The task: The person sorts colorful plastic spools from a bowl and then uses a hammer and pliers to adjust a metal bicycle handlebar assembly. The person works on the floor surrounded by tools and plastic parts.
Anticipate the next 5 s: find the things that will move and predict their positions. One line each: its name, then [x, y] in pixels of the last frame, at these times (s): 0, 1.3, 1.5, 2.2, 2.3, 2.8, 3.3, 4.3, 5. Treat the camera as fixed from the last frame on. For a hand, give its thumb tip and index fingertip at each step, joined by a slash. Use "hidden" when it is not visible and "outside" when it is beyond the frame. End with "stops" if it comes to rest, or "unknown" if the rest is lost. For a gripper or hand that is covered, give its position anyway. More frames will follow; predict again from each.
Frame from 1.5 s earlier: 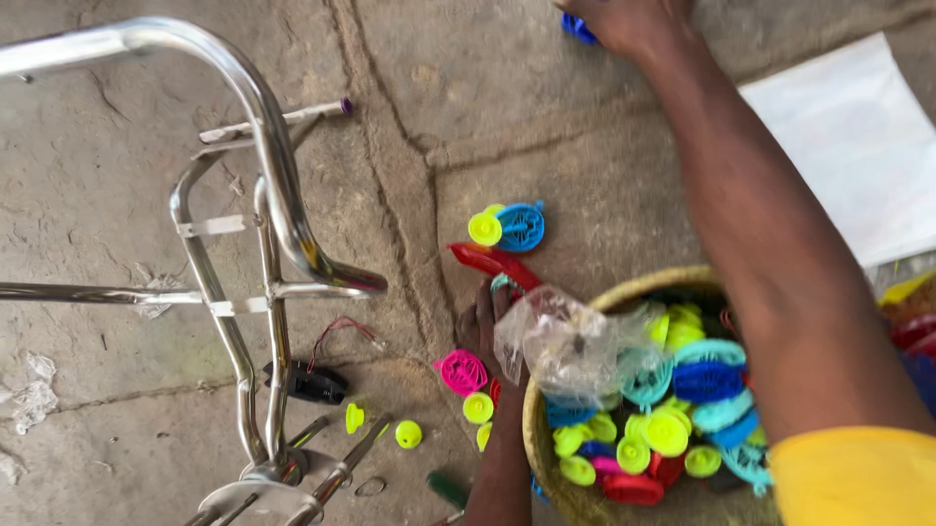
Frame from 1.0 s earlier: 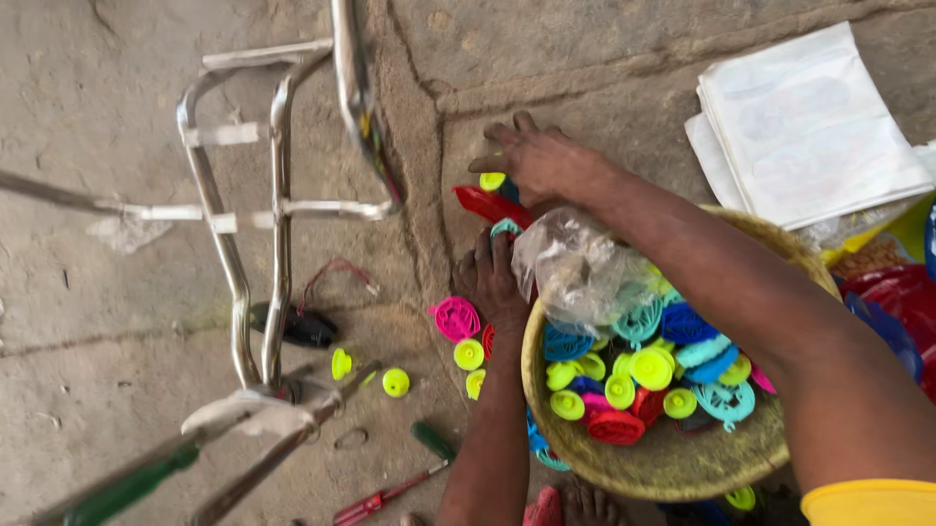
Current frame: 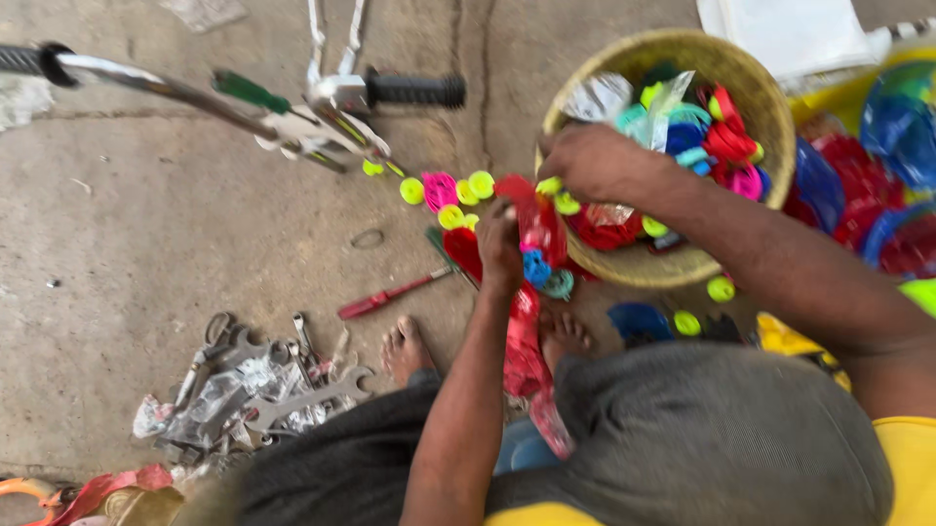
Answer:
red curved plastic mudguard: [465, 251] [500, 252] [526, 257] [687, 317] [709, 322] outside outside outside outside
red curved plastic mudguard: [535, 222] [571, 223] [561, 207] [849, 177] [894, 196] [890, 304] [915, 310] outside outside
left hand: [510, 206]/[521, 200] [500, 249]/[469, 232] [507, 242]/[476, 213] [612, 253]/[605, 219] [629, 254]/[626, 221] [885, 280]/[878, 250] outside [914, 222]/[914, 225] [824, 220]/[806, 210]
right hand: [571, 186]/[542, 181] [590, 244]/[606, 198] [598, 216]/[600, 201] [804, 216]/[822, 188] [812, 206]/[805, 181] [880, 282]/[878, 234] outside [830, 321]/outside outside

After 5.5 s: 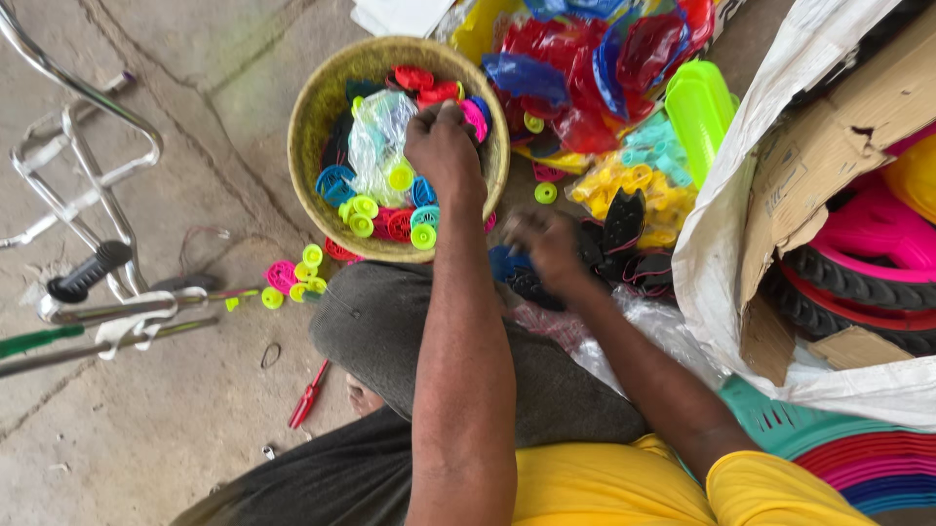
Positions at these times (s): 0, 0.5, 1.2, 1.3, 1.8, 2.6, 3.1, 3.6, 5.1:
round yellowish bowl of spools: [398, 149] [398, 149] [398, 149] [398, 149] [357, 156] [382, 150] [395, 144] [366, 154] [374, 147]
small crumpled clear plastic bag: [383, 139] [383, 139] [383, 139] [332, 134] [353, 104] [461, 273] stops
left hand: [449, 104]/[447, 105] [329, 125]/[331, 125] [276, 176]/[278, 180] [276, 176]/[279, 179] [278, 172]/[281, 175] [274, 174]/[276, 178] [290, 170]/[292, 175] [313, 155]/[314, 159] [476, 139]/[458, 143]
right hand: [510, 228]/[508, 226] [479, 163]/[489, 152] [425, 168]/[416, 131] [429, 168]/[417, 131] [449, 98]/[448, 84] [471, 155]/[480, 142] [446, 165]/[461, 145] [411, 216]/[431, 180] [498, 168]/[496, 162]

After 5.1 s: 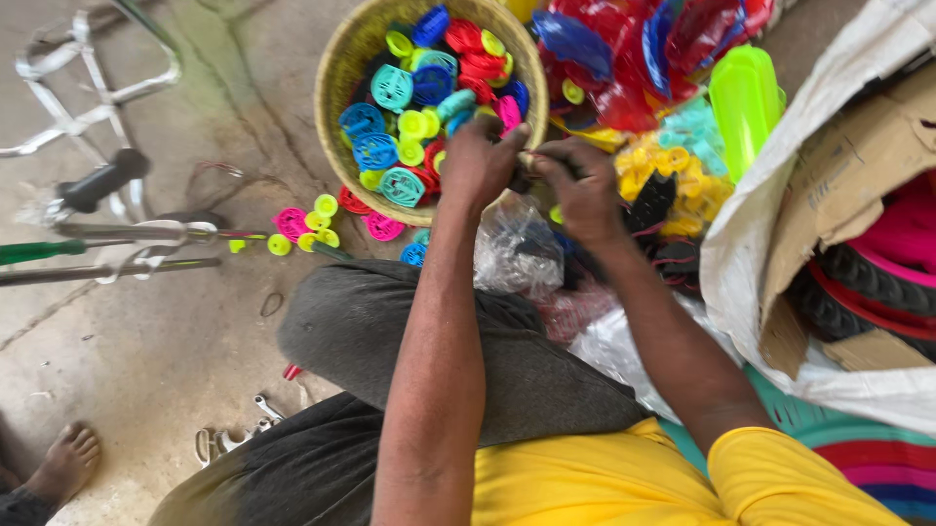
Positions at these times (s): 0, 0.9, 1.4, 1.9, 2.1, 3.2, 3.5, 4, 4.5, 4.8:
black plastic part with red wires: hidden hidden [464, 171] [440, 158] [431, 153] [621, 30] stops
black plastic part with red wires: hidden hidden hidden hidden hidden hidden hidden [444, 158] [467, 158] [465, 166]
left hand: [522, 131]/[499, 132] [384, 140]/[384, 141] [344, 156]/[343, 153] [338, 151]/[335, 152] [334, 150]/[334, 149] [330, 131]/[328, 135] [334, 124]/[337, 126] [344, 117]/[345, 118] [331, 122]/[336, 125] [340, 116]/[340, 119]
right hand: [540, 165]/[539, 158] [408, 136]/[396, 102] [514, 189]/[514, 163] [438, 165]/[416, 137] [461, 164]/[453, 144] [494, 108]/[493, 91] [455, 173]/[441, 160] [496, 146]/[496, 141] [491, 170]/[485, 167] [501, 163]/[480, 152]

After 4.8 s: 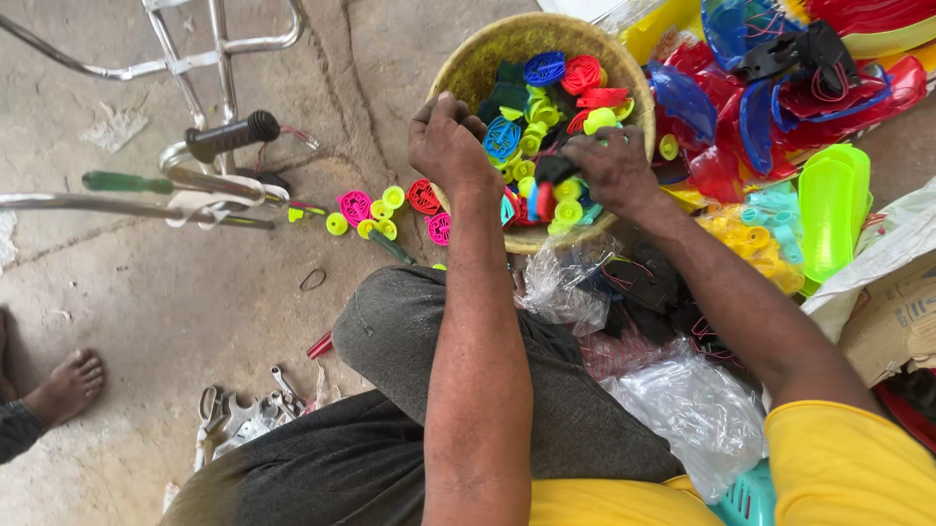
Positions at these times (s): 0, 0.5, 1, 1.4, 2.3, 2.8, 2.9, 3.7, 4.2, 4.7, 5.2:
black plastic part with red wires: [559, 167] [652, 110] [646, 274] stops
translucent blue plastic visor: hidden hidden hidden hidden hidden [488, 98] [481, 102] [558, 104] hidden hidden hidden
translucent blue plastic visor: hidden hidden hidden hidden hidden hidden hidden [476, 83] [489, 113] [474, 113] [581, 49]
left hand: [445, 96]/[444, 98] [457, 96]/[454, 95] [492, 90]/[493, 94] [469, 98]/[469, 102] [401, 101]/[411, 107] [399, 101]/[403, 105] [402, 100]/[407, 102] [403, 94]/[408, 97] [395, 99]/[402, 107] [414, 88]/[419, 91] [401, 94]/[408, 98]
right hand: [584, 167]/[566, 152] [650, 126]/[655, 105] [762, 206]/[778, 189] [498, 167]/[524, 128] [516, 147]/[529, 145] [501, 94]/[495, 74] [503, 100]/[501, 84] [589, 95]/[596, 90] [505, 95]/[503, 79] [481, 125]/[473, 116] [598, 45]/[598, 44]

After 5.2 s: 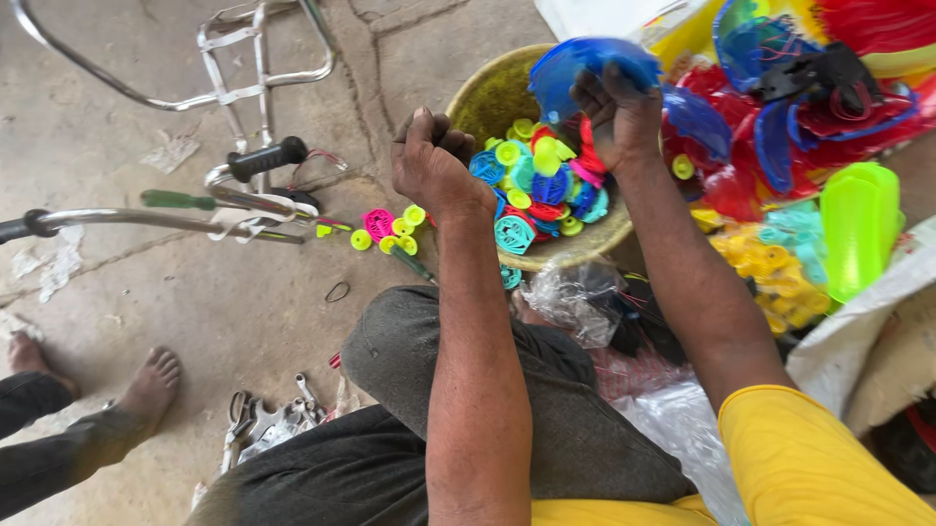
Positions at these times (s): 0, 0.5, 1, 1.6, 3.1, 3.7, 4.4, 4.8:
round yellowish bowl of spools: [553, 156] [553, 156] [553, 156] [553, 156] [570, 146] [570, 146] [551, 150] [552, 153]
translucent blue plastic visor: [589, 76] [929, 90] [899, 104] stops
black plastic part with red wires: hidden [572, 125] [564, 113] [779, 225] [796, 209] stops
left hand: [417, 116]/[424, 120] [471, 110]/[472, 115] [459, 108]/[462, 112] [598, 80]/[595, 85] [491, 84]/[490, 84] [457, 104]/[459, 105] stops
right hand: [610, 70]/[610, 69] [878, 112]/[837, 114] [549, 131]/[564, 93] [767, 206]/[797, 183] [577, 188]/[590, 158] [496, 205]/[501, 163] [552, 153]/[533, 129] [562, 196]/[554, 149]

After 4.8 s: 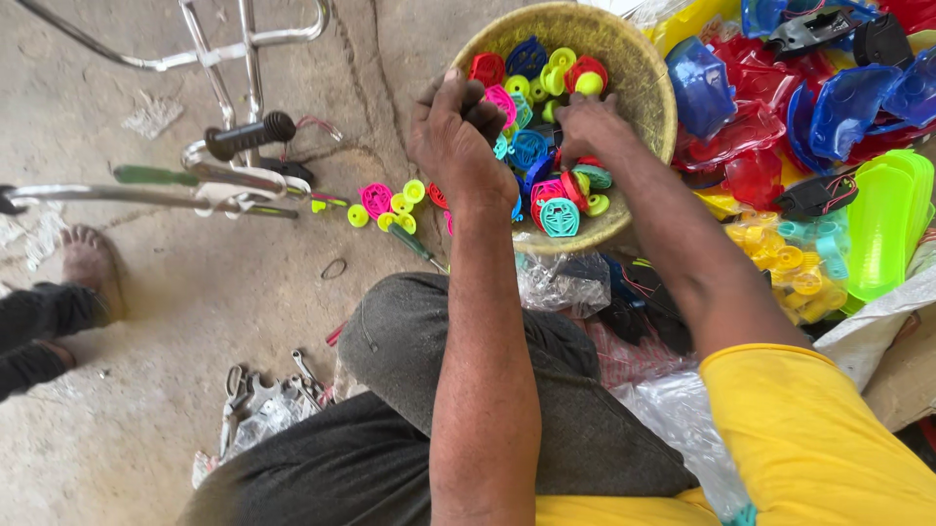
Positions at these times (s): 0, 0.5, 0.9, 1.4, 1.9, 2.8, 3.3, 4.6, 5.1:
round yellowish bowl of spools: [556, 129] [539, 133] [556, 135] [547, 139] [570, 138] [601, 120] stops
black plastic part with red wires: hidden [555, 124] [555, 144] [640, 128] [713, 158] hidden hidden hidden [840, 245]
left hand: [450, 76]/[450, 78] [454, 74]/[456, 72] [437, 76]/[437, 77] [456, 72]/[456, 73] [491, 78]/[493, 80] outside outside outside [788, 161]/[782, 165]
right hand: [567, 172]/[561, 121] [594, 130]/[604, 108] [574, 156]/[572, 140] [647, 151]/[649, 135] [712, 180]/[724, 162] [720, 343]/[746, 324] [742, 389]/[788, 371] [770, 426]/[778, 405] [872, 262]/[918, 249]

